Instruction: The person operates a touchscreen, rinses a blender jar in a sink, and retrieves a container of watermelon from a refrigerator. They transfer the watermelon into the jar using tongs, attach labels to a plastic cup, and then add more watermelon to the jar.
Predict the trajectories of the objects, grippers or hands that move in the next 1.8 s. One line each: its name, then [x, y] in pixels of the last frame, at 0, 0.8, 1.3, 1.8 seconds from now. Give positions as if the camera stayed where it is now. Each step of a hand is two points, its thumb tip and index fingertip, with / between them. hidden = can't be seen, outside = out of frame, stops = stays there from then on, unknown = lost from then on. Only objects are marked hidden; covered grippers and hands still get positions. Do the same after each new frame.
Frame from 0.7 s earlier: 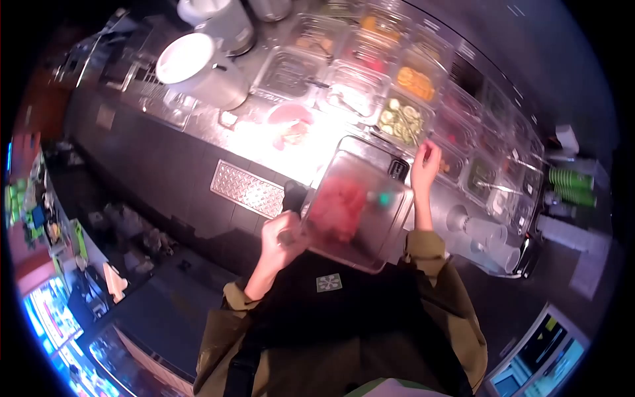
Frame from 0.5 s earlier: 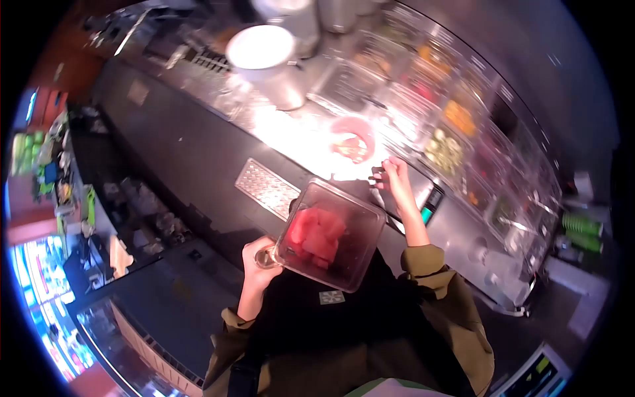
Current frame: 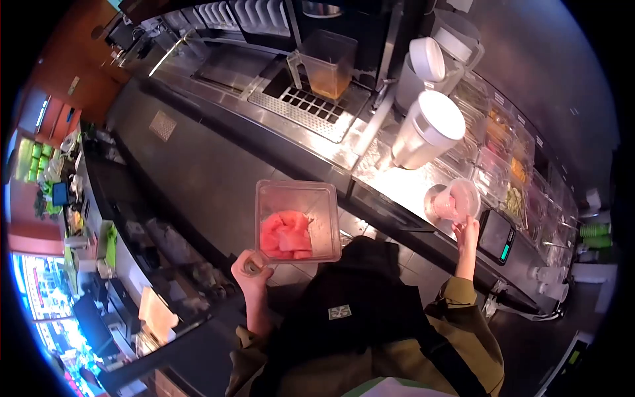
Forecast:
clear blender jar with watermelon: [295, 224] [190, 99] [197, 85] [302, 99]
translucent pinkish measuring cup: [457, 201] [357, 85] stops
left hand: [270, 270]/[262, 264] [167, 125]/[166, 115] [171, 104]/[170, 97] [272, 108]/[270, 102]
right hand: [471, 217]/[471, 218] [276, 14]/[278, 2] outside [304, 164]/[314, 159]

